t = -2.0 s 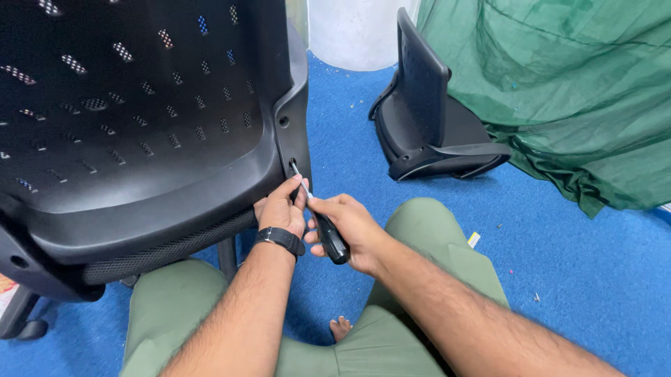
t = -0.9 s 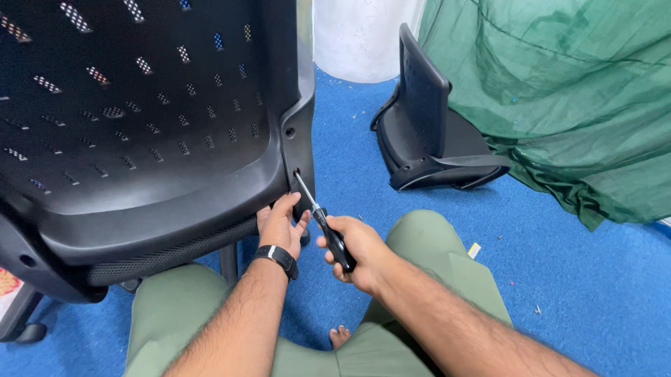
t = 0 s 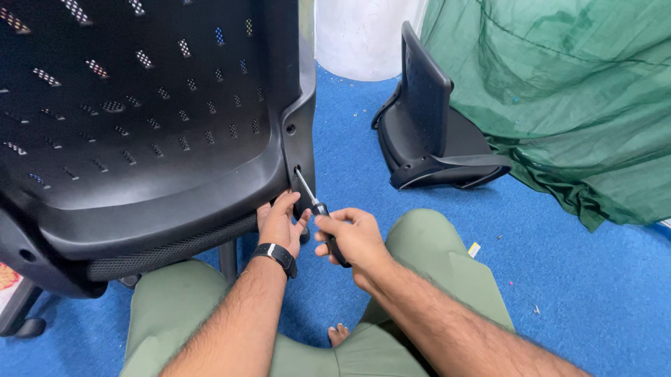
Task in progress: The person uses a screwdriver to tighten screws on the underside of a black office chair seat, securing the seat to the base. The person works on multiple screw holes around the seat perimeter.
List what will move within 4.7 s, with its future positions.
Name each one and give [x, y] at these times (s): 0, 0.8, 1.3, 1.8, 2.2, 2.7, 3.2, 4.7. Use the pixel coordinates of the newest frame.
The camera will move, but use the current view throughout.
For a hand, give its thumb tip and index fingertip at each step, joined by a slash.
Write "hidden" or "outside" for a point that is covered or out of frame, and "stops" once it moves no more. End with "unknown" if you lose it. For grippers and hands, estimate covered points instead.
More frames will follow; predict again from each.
right hand: [317, 217]/[319, 223] [308, 220]/[312, 224] [329, 198]/[320, 216] [325, 215]/[317, 224] [324, 210]/[315, 221] [315, 221]/[321, 218] [319, 203]/[322, 210] [322, 195]/[312, 205]

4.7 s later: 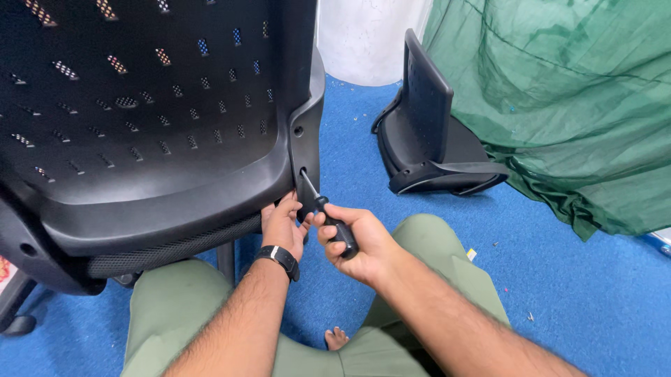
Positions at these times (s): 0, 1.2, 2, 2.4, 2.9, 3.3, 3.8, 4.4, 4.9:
right hand: [325, 201]/[315, 210] [327, 226]/[335, 211] [333, 228]/[334, 204] [330, 212]/[323, 211] [330, 213]/[330, 209] [332, 215]/[336, 207] [334, 213]/[330, 223] [334, 212]/[332, 208] [333, 222]/[336, 206]

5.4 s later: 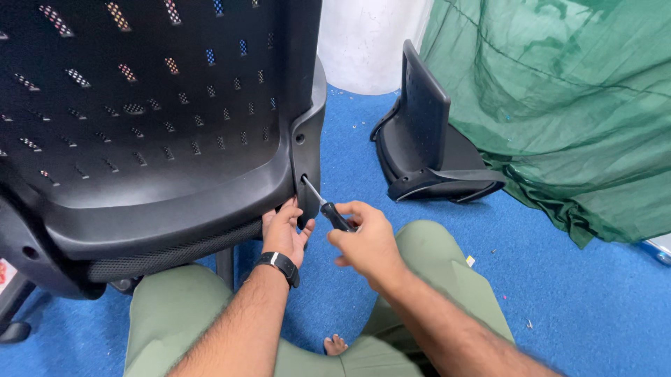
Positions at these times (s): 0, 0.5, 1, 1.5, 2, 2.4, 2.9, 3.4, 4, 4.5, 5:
right hand: [329, 234]/[330, 210] [338, 212]/[328, 212] [332, 223]/[333, 204] [335, 227]/[335, 209] [336, 217]/[335, 216] [337, 224]/[338, 204] [333, 219]/[334, 211] [337, 219]/[342, 209] [330, 215]/[335, 224] [329, 224]/[333, 202] [327, 209]/[323, 204]

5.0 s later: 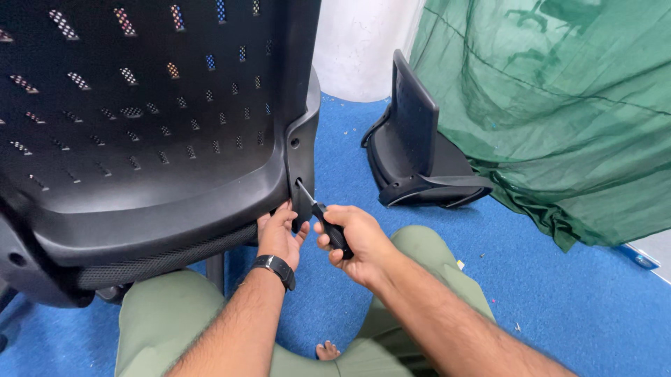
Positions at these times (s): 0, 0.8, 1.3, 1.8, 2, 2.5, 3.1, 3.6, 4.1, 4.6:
right hand: [327, 214]/[323, 209] [329, 218]/[325, 217] [331, 225]/[334, 210] [324, 234]/[331, 221] [326, 226]/[329, 209] [333, 218]/[332, 211] [332, 221]/[332, 215] [334, 225]/[334, 210] [335, 215]/[328, 218] [323, 222]/[323, 212]

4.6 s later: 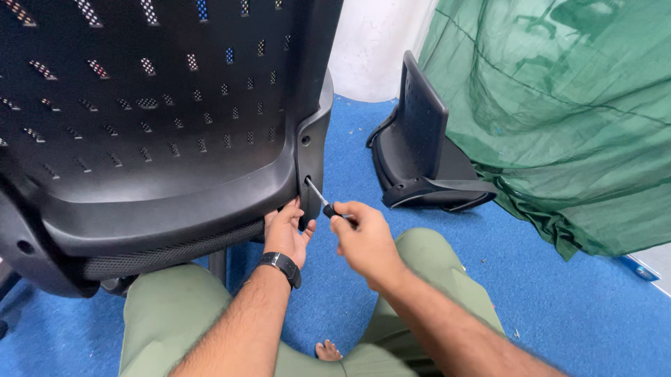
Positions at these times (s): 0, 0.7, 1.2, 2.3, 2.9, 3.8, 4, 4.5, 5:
black-handled screwdriver: [333, 214] [333, 213] [332, 219] [328, 226] [323, 228] [321, 232] [322, 232] [322, 230] [325, 228]
left hand: [300, 211]/[286, 192] [299, 212]/[287, 190] [300, 211]/[293, 191] [291, 198]/[293, 196] [304, 206]/[276, 191] stops
right hand: [331, 220]/[331, 210] [329, 219]/[330, 210] [327, 235]/[329, 220] [323, 244]/[330, 224] [331, 225]/[325, 232] [328, 231]/[320, 230] [323, 235]/[320, 232] [318, 241]/[322, 231] [320, 236]/[331, 219]

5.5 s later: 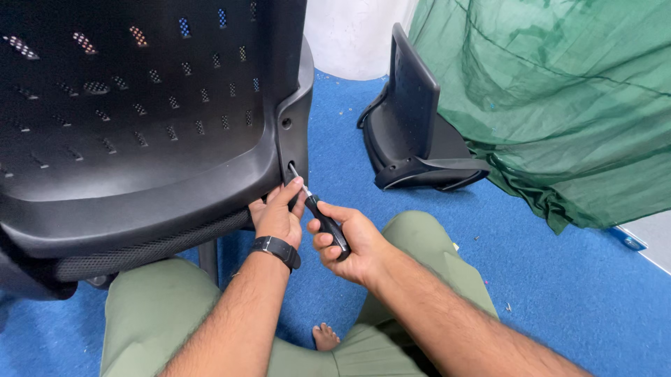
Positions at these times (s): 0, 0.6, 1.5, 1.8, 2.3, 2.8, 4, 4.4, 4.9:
black-handled screwdriver: [318, 209] [320, 206] [325, 199] [322, 201] [320, 209] [326, 203] [318, 207] [319, 207] [332, 176]
left hand: [297, 184]/[265, 175] [284, 176]/[263, 176] [255, 170]/[272, 166] [261, 174]/[270, 168] [256, 177]/[267, 170] [256, 178]/[264, 169] [265, 186]/[264, 173] [237, 169]/[270, 170] [232, 177]/[255, 191]
right hand: [319, 202]/[317, 215] [324, 199]/[318, 206] [322, 203]/[323, 195] [320, 208]/[324, 194] [319, 206]/[319, 200] [322, 212]/[327, 205] [317, 196]/[323, 202] [324, 202]/[325, 208] [334, 169]/[331, 176]

